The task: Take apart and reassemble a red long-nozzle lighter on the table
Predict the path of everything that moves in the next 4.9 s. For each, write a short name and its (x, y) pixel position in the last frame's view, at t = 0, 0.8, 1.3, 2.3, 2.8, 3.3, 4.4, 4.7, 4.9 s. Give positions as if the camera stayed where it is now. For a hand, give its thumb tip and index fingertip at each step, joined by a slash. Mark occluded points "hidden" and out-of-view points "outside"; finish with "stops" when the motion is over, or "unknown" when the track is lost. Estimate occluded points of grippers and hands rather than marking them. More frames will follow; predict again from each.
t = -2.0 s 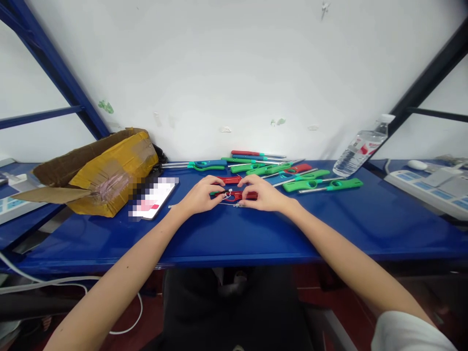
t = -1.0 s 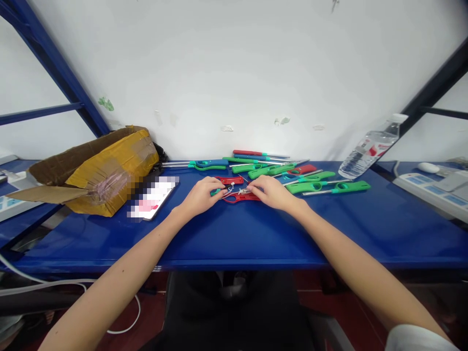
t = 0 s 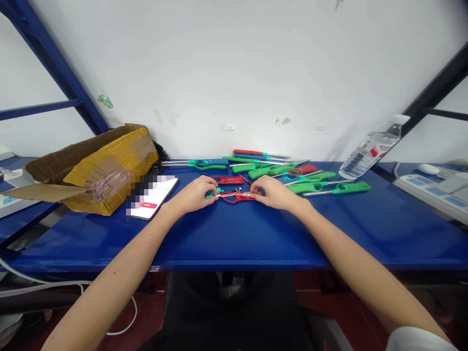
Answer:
metal lighter nozzle with teal collar: (211, 196) (213, 193) (214, 190) (217, 196) (217, 199) (197, 197) (194, 193) stops
left hand: (217, 197)/(216, 198) (220, 193)/(221, 193) (221, 190)/(221, 189) (223, 196)/(224, 198) (225, 200)/(227, 199) (242, 203)/(242, 199) (235, 198)/(237, 200) (237, 199)/(238, 200) (238, 200)/(243, 199)
right hand: (252, 195)/(252, 196) (242, 194)/(235, 191) (244, 187)/(236, 187) (256, 196)/(251, 196) (256, 190)/(247, 189) (253, 195)/(245, 193) (251, 193)/(242, 189) stops

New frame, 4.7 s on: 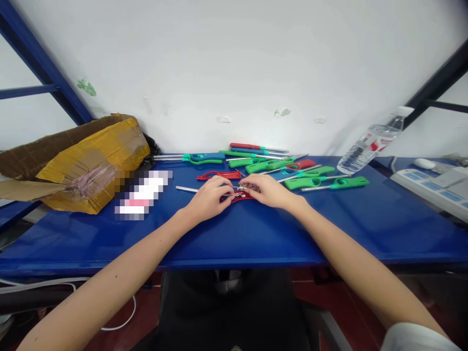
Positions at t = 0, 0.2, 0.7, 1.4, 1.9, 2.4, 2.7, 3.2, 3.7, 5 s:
left hand: (234, 195)/(235, 196) (235, 197)/(240, 195) (236, 198)/(241, 198) (235, 198)/(242, 198) (233, 196)/(241, 196) (228, 200)/(232, 196) (226, 199)/(230, 202) (229, 201)/(233, 194) (229, 204)/(234, 194) (232, 204)/(234, 194)

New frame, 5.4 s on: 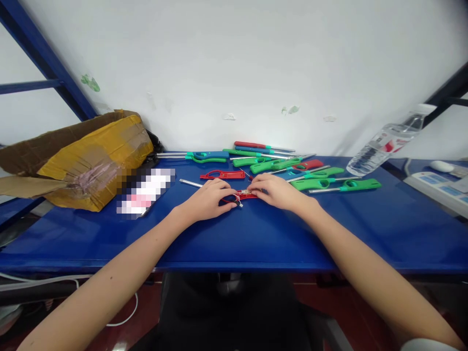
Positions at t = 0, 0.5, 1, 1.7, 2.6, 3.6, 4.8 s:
left hand: (236, 205)/(239, 197) (237, 197)/(237, 191) (237, 195)/(239, 195) (236, 189)/(239, 191) (239, 192)/(241, 193) (238, 193)/(240, 194) (241, 196)/(240, 195)

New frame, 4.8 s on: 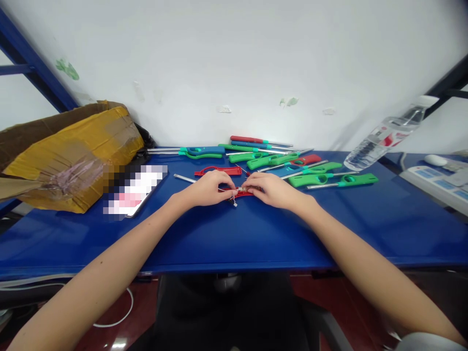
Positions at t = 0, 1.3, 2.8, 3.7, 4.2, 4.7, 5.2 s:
left hand: (237, 194)/(237, 193) (229, 206)/(233, 192) unknown
right hand: (250, 189)/(241, 191) (247, 191)/(241, 190) (255, 198)/(249, 189) (256, 192)/(252, 187) (255, 192)/(252, 188) (250, 187)/(247, 186) (250, 188)/(247, 184)

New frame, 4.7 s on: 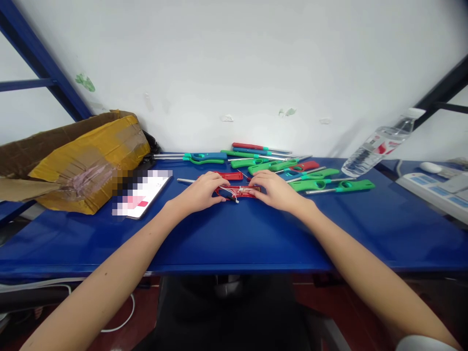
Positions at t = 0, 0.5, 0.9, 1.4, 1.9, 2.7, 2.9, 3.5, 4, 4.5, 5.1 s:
metal lighter nozzle with teal collar: (186, 180) (186, 181) (187, 181) (187, 181) (186, 181) (185, 180) (183, 180) (197, 182) (204, 184) (205, 184) (204, 188)
left hand: (225, 200)/(230, 189) (226, 199)/(230, 189) (225, 199)/(231, 190) (226, 200)/(232, 190) (226, 201)/(232, 191) (225, 199)/(228, 189) (223, 198)/(227, 188) (217, 195)/(219, 184) (205, 186)/(211, 183) (206, 184)/(211, 184) (204, 191)/(213, 189)
right hand: (251, 191)/(248, 191) (251, 192)/(248, 189) (246, 194)/(244, 191) (246, 193)/(243, 191) (249, 194)/(243, 193) (249, 195)/(246, 195) (249, 196)/(246, 194) (239, 199)/(239, 197) stops

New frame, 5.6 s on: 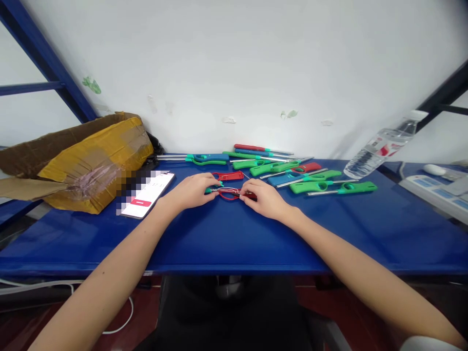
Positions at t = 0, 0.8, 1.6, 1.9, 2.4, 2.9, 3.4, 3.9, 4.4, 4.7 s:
metal lighter nozzle with teal collar: (208, 191) (183, 191) (179, 193) (178, 192) (177, 195) (177, 195) (177, 196) (177, 195) (210, 193) (207, 191)
left hand: (216, 192)/(222, 188) (222, 190)/(225, 192) (219, 191)/(228, 193) (219, 191)/(229, 193) (226, 197)/(229, 195) (227, 202)/(225, 196) (228, 201)/(223, 195) (228, 201)/(224, 197) (220, 198)/(220, 196) (211, 195)/(216, 192)

